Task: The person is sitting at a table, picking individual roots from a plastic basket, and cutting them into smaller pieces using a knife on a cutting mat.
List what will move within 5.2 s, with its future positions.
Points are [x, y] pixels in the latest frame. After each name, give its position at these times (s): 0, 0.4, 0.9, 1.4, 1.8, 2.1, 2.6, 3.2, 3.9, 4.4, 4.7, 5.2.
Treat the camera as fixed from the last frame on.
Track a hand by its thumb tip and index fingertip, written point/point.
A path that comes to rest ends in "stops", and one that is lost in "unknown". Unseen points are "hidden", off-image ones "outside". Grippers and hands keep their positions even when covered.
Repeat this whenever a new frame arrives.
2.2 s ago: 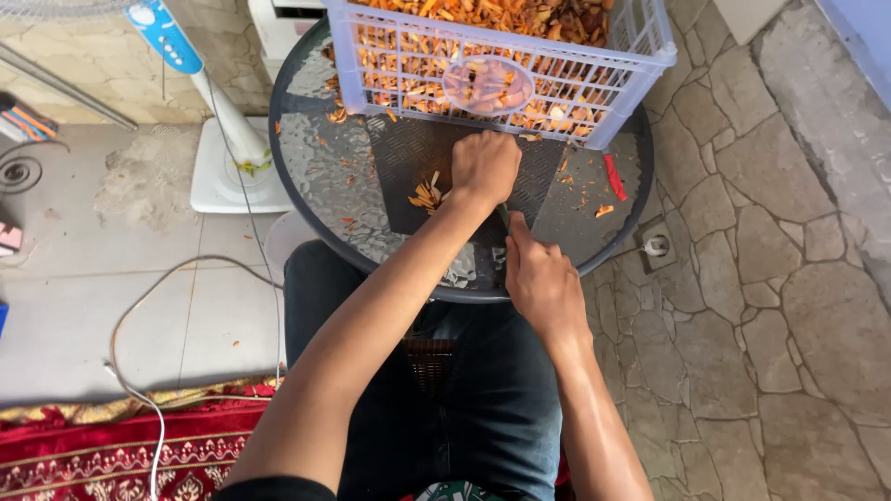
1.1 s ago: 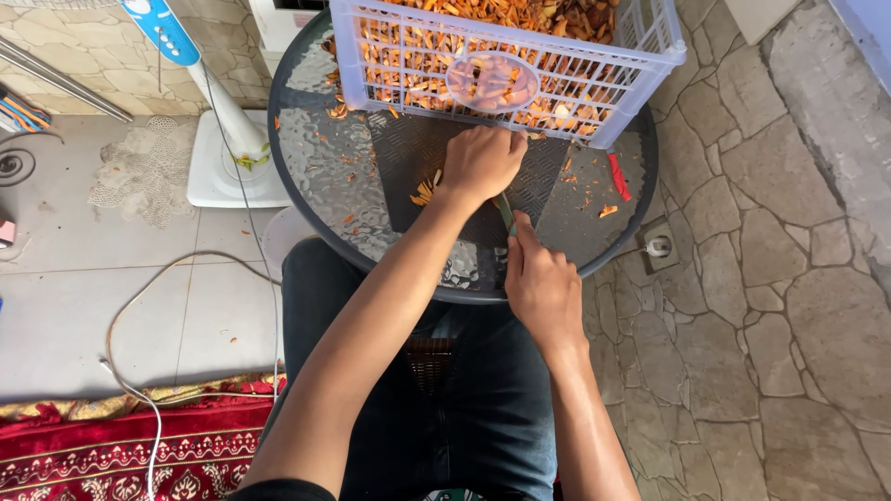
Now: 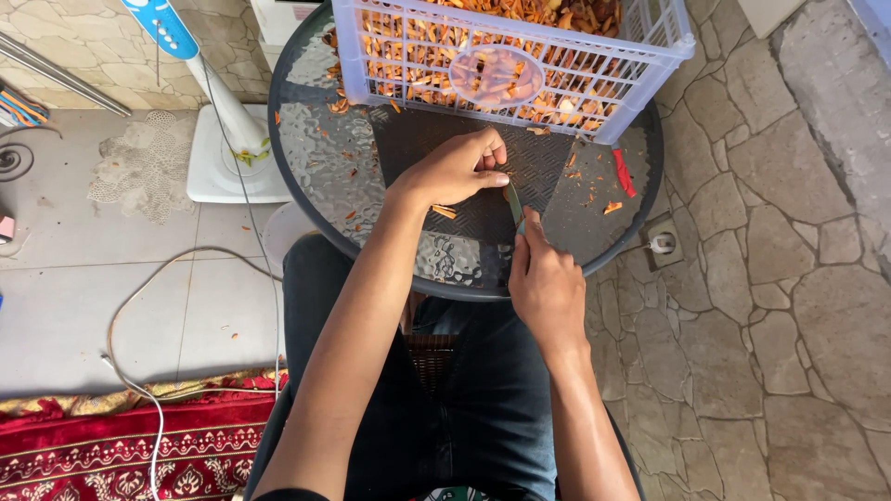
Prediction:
knife with light blue handle: [518, 214] [517, 212] [516, 211] [510, 215] [522, 209] [540, 213] [480, 210] [570, 211] [576, 178] [577, 206] stops
bunch of orange root slices: [443, 210] [443, 210] [443, 210] [443, 210] [443, 210] [443, 210] [443, 210] [407, 197] [408, 194] [407, 191] [388, 192] [388, 198]
left hand: [505, 183]/[500, 165] [525, 125]/[504, 148] [526, 126]/[506, 143] [514, 133]/[504, 144] [499, 113]/[496, 136] [513, 101]/[498, 105] [436, 145]/[437, 152] [414, 206]/[424, 169] [416, 210]/[414, 170] [422, 199]/[424, 177] [415, 200]/[416, 166] [417, 199]/[422, 187]
right hand: [522, 239]/[526, 207] [523, 240]/[528, 208] [525, 243]/[524, 212] [518, 240]/[520, 212] [536, 224]/[530, 205] [553, 227]/[553, 207] [484, 238]/[489, 209] [570, 228]/[583, 202] [551, 208]/[566, 174] [446, 200]/[449, 169] [433, 192]/[423, 163] [425, 203]/[420, 189]

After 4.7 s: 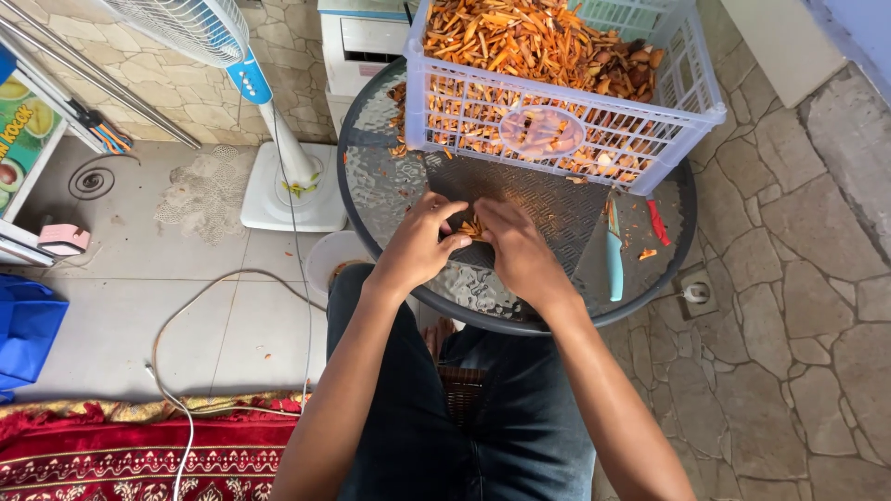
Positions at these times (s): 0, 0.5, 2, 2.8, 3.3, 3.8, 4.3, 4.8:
bunch of orange root slices: [471, 228] [468, 233] [482, 225] outside hidden hidden hidden hidden
left hand: [465, 237]/[467, 208] [467, 237]/[471, 226] [461, 238]/[467, 227] outside/[490, 7] [487, 126]/[482, 128] [470, 222]/[471, 223] [462, 220]/[464, 216] [465, 213]/[462, 215]
right hand: [484, 231]/[475, 205] [474, 240]/[470, 228] [488, 232]/[479, 224] outside [503, 142]/[503, 143] [488, 233]/[482, 228] [496, 234]/[489, 229] [498, 236]/[491, 239]

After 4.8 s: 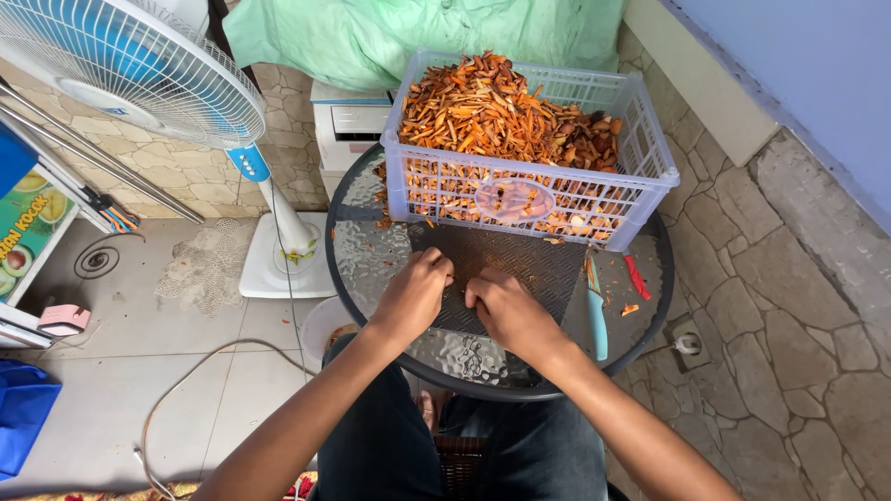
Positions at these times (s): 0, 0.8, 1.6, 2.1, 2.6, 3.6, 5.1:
few leftover root slices: [461, 289] [454, 283] [450, 134] hidden hidden hidden hidden
left hand: [447, 281]/[445, 283] [443, 280]/[440, 278] [431, 143]/[437, 151] [427, 136]/[440, 107] [564, 148]/[570, 134] [586, 130]/[590, 127] [594, 147]/[587, 158]
right hand: [479, 302]/[472, 306] [475, 302]/[473, 305] [466, 137]/[463, 131] [544, 105]/[555, 129] [619, 144]/[612, 145] [615, 133]/[623, 130] [592, 184]/[612, 168]

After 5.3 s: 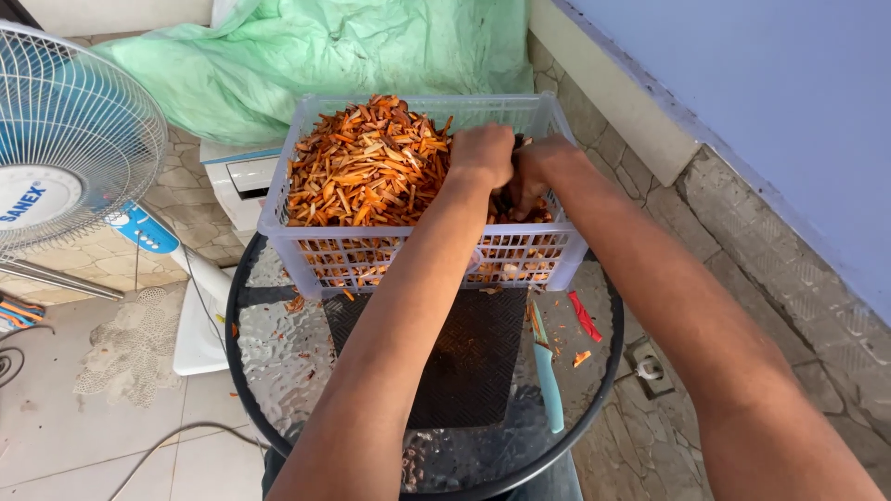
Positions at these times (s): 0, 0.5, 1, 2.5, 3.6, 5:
knife with light blue handle: [544, 363] [544, 363] [544, 363] [543, 349] [443, 407] [427, 386]
round brown-orange root: hidden hidden [496, 129] [385, 395] [389, 390] [384, 397]
left hand: [500, 156]/[502, 162] [495, 132]/[494, 146] [472, 194]/[489, 209] [383, 417]/[392, 386] [392, 409]/[387, 397] [384, 406]/[386, 385]
right hand: [514, 226]/[533, 191] [535, 225]/[531, 216] [486, 153]/[482, 131] [527, 384]/[555, 364] [433, 467]/[433, 411] [417, 441]/[430, 410]

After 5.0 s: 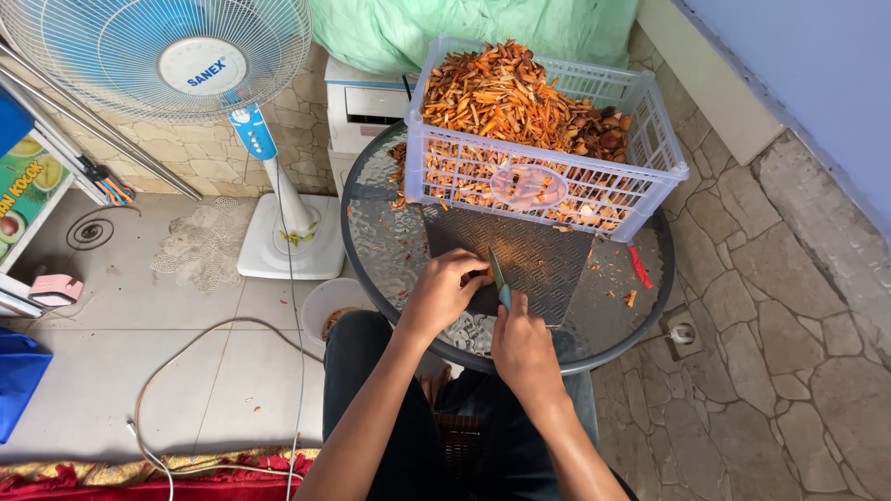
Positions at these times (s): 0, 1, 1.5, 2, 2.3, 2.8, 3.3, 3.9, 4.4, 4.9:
left hand: [486, 276]/[488, 263] [511, 208]/[506, 223] [503, 221]/[493, 233] [495, 220]/[490, 238] [494, 223]/[489, 241] [499, 222]/[495, 242] [503, 278]/[486, 260] [494, 281]/[487, 265] [492, 278]/[478, 267] [493, 282]/[475, 268]

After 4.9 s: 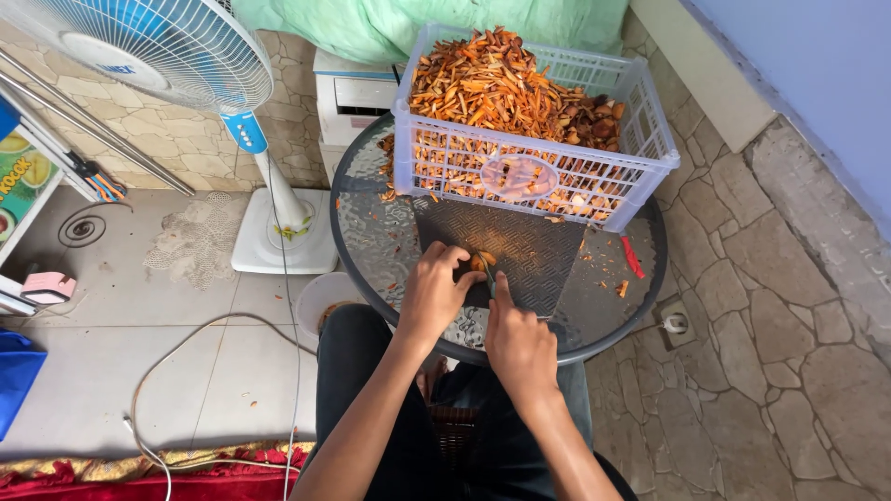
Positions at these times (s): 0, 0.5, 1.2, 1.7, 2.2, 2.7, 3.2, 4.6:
left hand: [483, 275]/[465, 260] [480, 270]/[471, 260] [482, 271]/[469, 256] [465, 268]/[462, 255] [467, 268]/[464, 254] [468, 264]/[464, 254] [468, 259]/[464, 254] [471, 270]/[467, 261]
right hand: [494, 309]/[500, 278] [503, 309]/[505, 286] [512, 302]/[512, 290] [504, 311]/[508, 294] [499, 306]/[507, 288] [483, 296]/[493, 272] [488, 294]/[496, 268] [493, 312]/[497, 283]

